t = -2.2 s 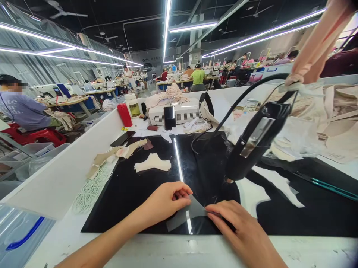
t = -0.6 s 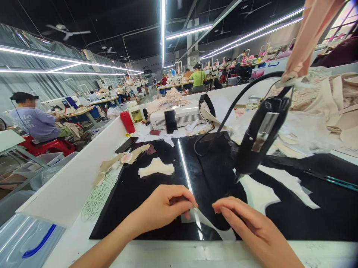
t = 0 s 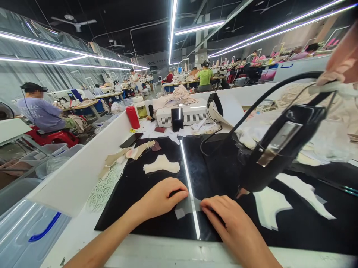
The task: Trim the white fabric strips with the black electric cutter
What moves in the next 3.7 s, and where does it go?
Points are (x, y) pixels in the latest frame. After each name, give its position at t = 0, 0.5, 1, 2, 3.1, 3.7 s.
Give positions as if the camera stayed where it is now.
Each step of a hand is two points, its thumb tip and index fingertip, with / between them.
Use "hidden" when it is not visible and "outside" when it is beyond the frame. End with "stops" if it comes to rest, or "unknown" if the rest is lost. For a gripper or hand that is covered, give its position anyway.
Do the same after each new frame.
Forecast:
sheer white fabric piece: hidden hidden hidden hidden (341, 190) (349, 194)
left hand: (187, 193)/(188, 199) (179, 200)/(187, 204) stops
right hand: (205, 208)/(201, 212) (227, 210)/(220, 210) (270, 179)/(276, 173) (269, 178)/(273, 172) outside/(352, 173) outside/(336, 168)

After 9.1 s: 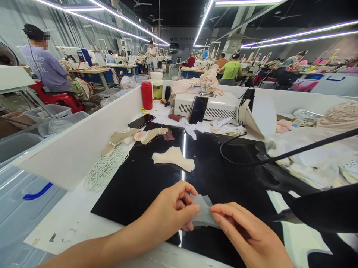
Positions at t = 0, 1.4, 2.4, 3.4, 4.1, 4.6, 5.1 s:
black electric cutter: (327, 211) (327, 211) (327, 211) (327, 211) (332, 200) (336, 191) (303, 177)
sheer white fabric piece: (202, 213) (196, 209) (197, 209) (199, 198) (216, 226) stops
sheer white fabric piece: (203, 209) (196, 207) (197, 208) (199, 198) (216, 226) stops
left hand: (198, 207)/(194, 200) (187, 201)/(186, 215) (185, 199)/(193, 202) (206, 217)/(205, 209) (213, 237)/(204, 225) stops
right hand: (212, 211)/(209, 217) (209, 213)/(201, 203) stops

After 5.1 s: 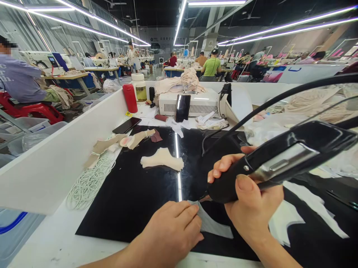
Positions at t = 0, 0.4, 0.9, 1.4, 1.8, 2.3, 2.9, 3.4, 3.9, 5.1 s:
black electric cutter: (274, 162) (270, 162) (268, 162) (261, 158) (269, 158) (342, 194) (331, 189) (326, 197) (322, 196) (346, 201)
sheer white fabric piece: (208, 221) (208, 221) (208, 221) (208, 221) (208, 221) (201, 215) (190, 212) stops
sheer white fabric piece: (208, 221) (208, 221) (208, 221) (208, 221) (208, 221) (201, 215) (190, 212) stops
left hand: (206, 234)/(198, 220) (206, 233)/(198, 219) (206, 232)/(199, 219) (206, 232)/(198, 220) (206, 233)/(198, 220) (204, 230)/(199, 221) (206, 231)/(204, 220) (211, 230)/(206, 220) (224, 246)/(217, 228) (221, 243)/(220, 229)
right hand: (234, 171)/(242, 154) (230, 166)/(238, 154) (231, 170)/(235, 154) (224, 167)/(230, 152) (230, 165)/(236, 152) (302, 200)/(296, 176) (295, 199)/(293, 175) (301, 209)/(291, 189) (288, 206)/(287, 189) (303, 208)/(299, 182)

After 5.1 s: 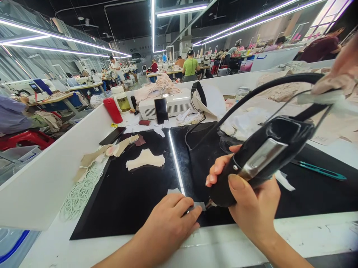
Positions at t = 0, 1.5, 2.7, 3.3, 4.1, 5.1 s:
black electric cutter: (260, 160) (177, 166) (167, 173) (166, 177) (189, 157) (183, 168)
sheer white fabric piece: (190, 202) (190, 202) (190, 202) (181, 213) (172, 208) (172, 208)
sheer white fabric piece: (190, 202) (190, 202) (190, 202) (181, 213) (172, 208) (172, 208)
left hand: (201, 221)/(200, 209) (153, 223)/(156, 221) (150, 229)/(155, 226) (151, 228)/(157, 222) (174, 223)/(182, 196) (175, 237)/(184, 193)
right hand: (224, 170)/(231, 154) (150, 182)/(166, 164) (144, 184)/(160, 167) (142, 189)/(162, 168) (168, 161)/(188, 146) (164, 171)/(181, 153)

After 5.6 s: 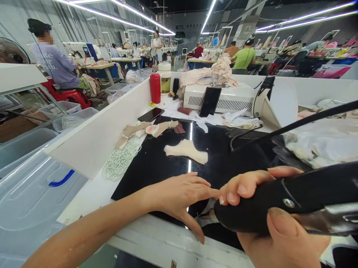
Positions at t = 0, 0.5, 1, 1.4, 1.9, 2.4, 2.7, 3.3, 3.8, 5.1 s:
black electric cutter: (302, 203) (345, 193) outside outside outside (327, 159) (317, 161) (317, 167) (311, 181) (349, 191)
sheer white fabric piece: (210, 211) (218, 211) (210, 205) (206, 201) (197, 188) (198, 191) (200, 193) (200, 193) (200, 193) (213, 201)
sheer white fabric piece: (210, 211) (218, 211) (210, 205) (206, 201) (197, 188) (198, 191) (200, 193) (200, 193) (200, 193) (213, 201)
left hand: (206, 242)/(227, 206) (204, 224)/(201, 214) (189, 190)/(189, 190) (182, 167)/(185, 170) (188, 170)/(191, 169) (202, 221)/(209, 194) (200, 222)/(211, 196) (199, 222)/(211, 196) (198, 221)/(213, 197) (206, 205)/(207, 209)
right hand: (266, 201)/(274, 176) (312, 185)/(322, 165) (312, 179)/(319, 162) (311, 180)/(316, 164) (303, 176)/(305, 163) (263, 156)/(275, 148) (259, 159)/(276, 151) (256, 164)/(272, 155) (264, 180)/(275, 163) (306, 180)/(333, 167)

